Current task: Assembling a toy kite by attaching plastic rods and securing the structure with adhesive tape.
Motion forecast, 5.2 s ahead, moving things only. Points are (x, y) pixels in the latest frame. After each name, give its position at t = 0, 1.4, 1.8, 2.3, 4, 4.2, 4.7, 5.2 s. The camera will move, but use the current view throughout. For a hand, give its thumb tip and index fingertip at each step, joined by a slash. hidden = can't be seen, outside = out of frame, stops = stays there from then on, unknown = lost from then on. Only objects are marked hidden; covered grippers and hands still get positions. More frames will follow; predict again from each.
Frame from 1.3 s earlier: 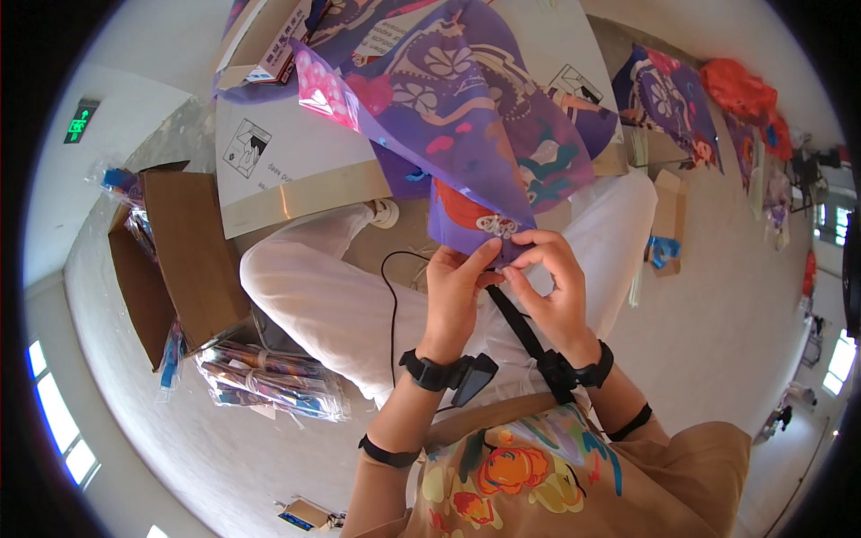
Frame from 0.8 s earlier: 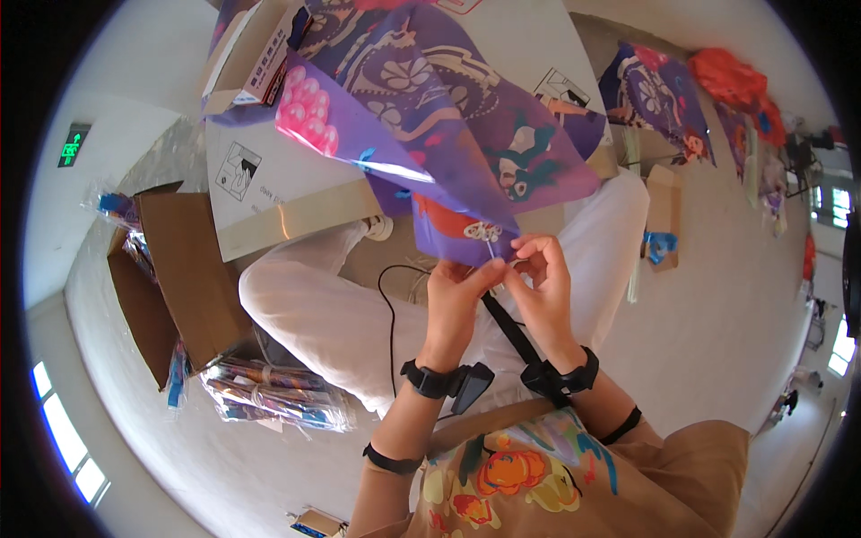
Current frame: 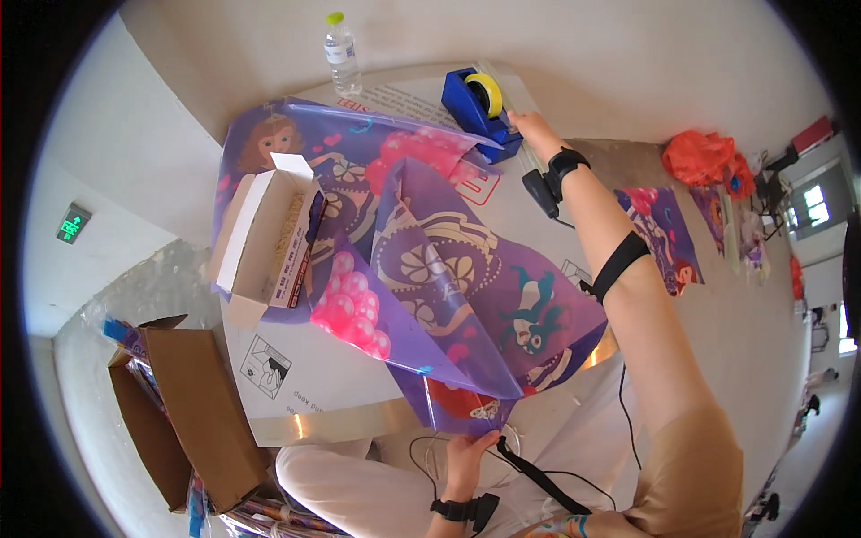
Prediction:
purple princess kite sheet: (444, 289) (454, 291) (463, 302) (463, 307) (461, 309) (459, 309) stops
piece of clear tape: hidden (531, 400) (525, 450) (521, 449) hidden hidden hidden hidden
left hand: (495, 431)/(490, 421) (495, 420)/(503, 420) (509, 430)/(516, 430) (510, 432)/(517, 433) (522, 429)/(519, 431) (522, 428)/(520, 432) (512, 429)/(512, 446) (515, 430)/(515, 444)
right hand: (506, 113)/(511, 120) (547, 396)/(546, 388) (541, 450)/(550, 425) (533, 445)/(547, 434) (552, 444)/(551, 440) (564, 449)/(555, 446) (536, 454)/(523, 458) (535, 443)/(530, 450)

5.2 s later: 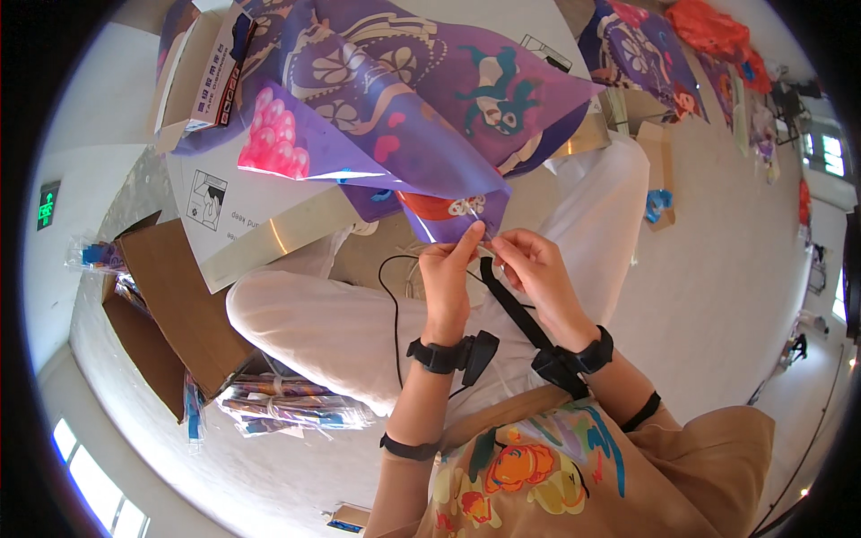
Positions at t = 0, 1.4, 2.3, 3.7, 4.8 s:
purple princess kite sheet: (404, 108) (509, 122) (371, 168) (357, 136) (357, 136)
left hand: (472, 223)/(475, 245) (555, 247)/(576, 214) (221, 94)/(214, 97) (202, 109)/(205, 108) (239, 94)/(228, 98)
right hand: (497, 238)/(492, 249) (776, 316)/(761, 350) (518, 102)/(540, 66) outside (511, 222)/(511, 228)

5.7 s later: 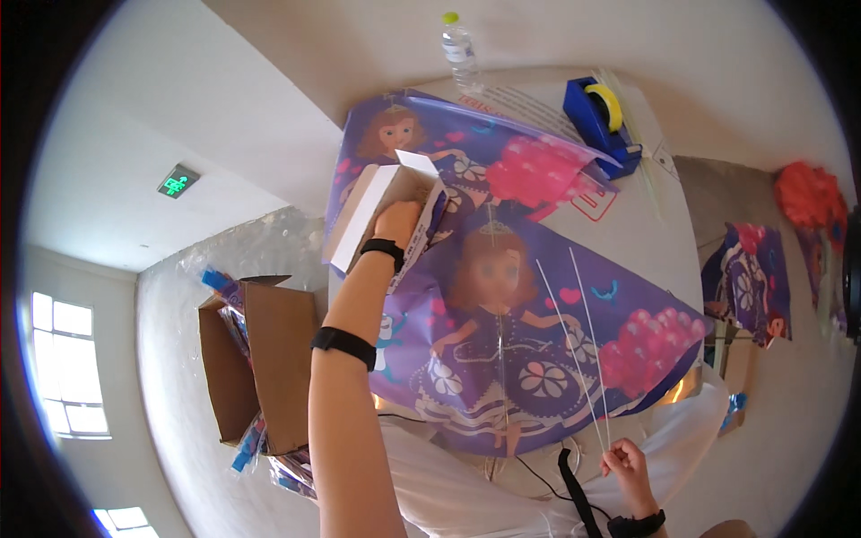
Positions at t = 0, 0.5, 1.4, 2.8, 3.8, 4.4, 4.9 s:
thin white plastic rod: (592, 343) (608, 352) (512, 453) hidden hidden hidden hidden
thin white plastic rod: (570, 350) (580, 354) (511, 455) hidden hidden hidden hidden
left hand: (415, 216)/(413, 216) (394, 215)/(388, 213) (542, 496)/(548, 488) (500, 433)/(498, 433) (486, 385)/(493, 389) (493, 382)/(498, 386) (513, 452)/(514, 452)
right hand: (607, 452)/(610, 455) (609, 464)/(610, 467) (580, 518)/(576, 516) (588, 370)/(586, 371) (562, 384)/(560, 383) (543, 407)/(542, 406) (549, 433)/(548, 429)

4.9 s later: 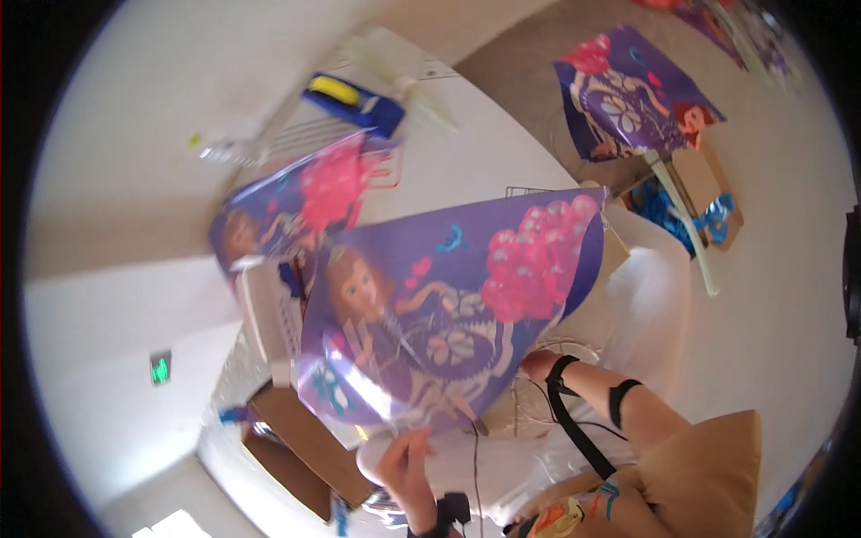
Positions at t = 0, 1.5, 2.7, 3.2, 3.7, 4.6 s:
thin white plastic rod: hidden (446, 433) (514, 471) (507, 469) (503, 476) (503, 479)
thin white plastic rod: hidden (442, 434) (509, 478) (504, 471) (499, 477) (500, 487)
left hand: (417, 430)/(425, 428) (495, 484)/(499, 481) (501, 484)/(504, 476) (500, 486)/(499, 478) (500, 485)/(498, 477) (496, 488)/(492, 482)
right hand: (530, 363)/(530, 360) (550, 427)/(537, 419) (534, 481)/(535, 478) (529, 476)/(532, 473) (522, 480)/(524, 476) (522, 478)/(528, 472)

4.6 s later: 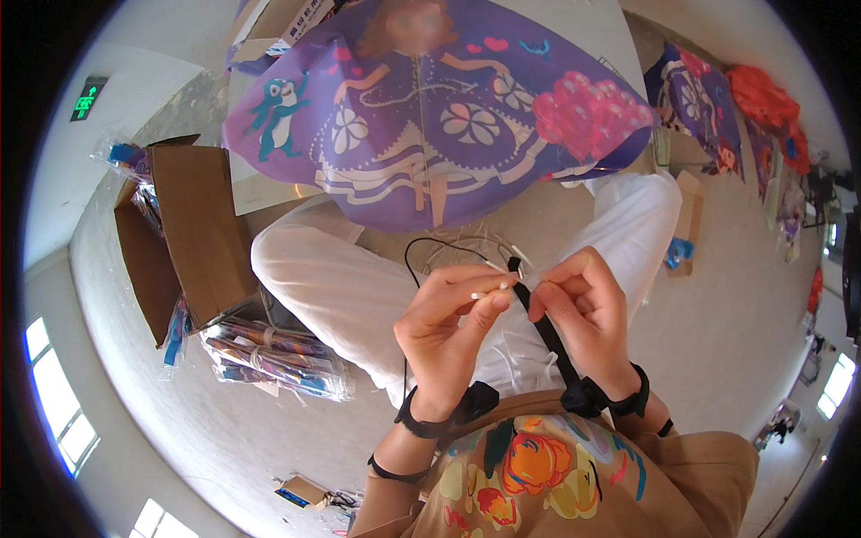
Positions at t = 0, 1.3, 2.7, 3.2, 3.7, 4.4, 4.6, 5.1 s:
thin white plastic rod: (514, 280) (510, 285) (506, 297) (507, 296) (510, 298) (502, 300) (498, 300) (491, 302)
thin white plastic rod: (500, 295) (509, 294) (494, 314) (495, 313) (495, 313) (498, 314) (497, 314) (487, 319)
left hand: (499, 292)/(500, 277) (488, 291)/(482, 277) (493, 291)/(497, 273) (491, 289)/(494, 275) (493, 290)/(494, 276) (468, 282)/(467, 275) (462, 279)/(460, 274) (441, 279)/(437, 290)
right hand: (546, 286)/(553, 282) (547, 299)/(559, 292) (536, 313)/(545, 313) (537, 312)/(544, 313) (536, 313)/(547, 314) (533, 317)/(543, 317) (528, 316)/(540, 316) (517, 319)/(524, 323)

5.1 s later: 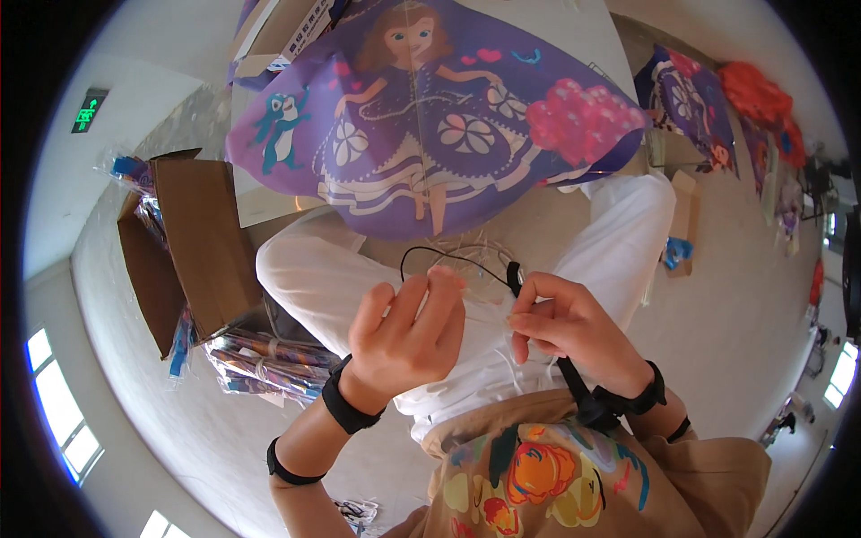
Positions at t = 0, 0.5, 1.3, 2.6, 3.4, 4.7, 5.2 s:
thin white plastic rod: (490, 304) (495, 297) (537, 113) (577, 84) (566, 81) (538, 66) (541, 67)
thin white plastic rod: (487, 321) (493, 319) (548, 70) (565, 12) stops
left hand: (441, 284)/(438, 294) (468, 303)/(476, 290) (411, 110)/(410, 102) (487, 38)/(491, 44) (482, 38)/(483, 44) (465, 72)/(464, 39) (468, 67)/(477, 36)
right hand: (516, 320)/(522, 323) (522, 315)/(529, 321) (434, 98)/(441, 101) (511, 47)/(521, 32) (498, 49)/(503, 39) (533, 74)/(544, 65) (540, 77)/(552, 67)

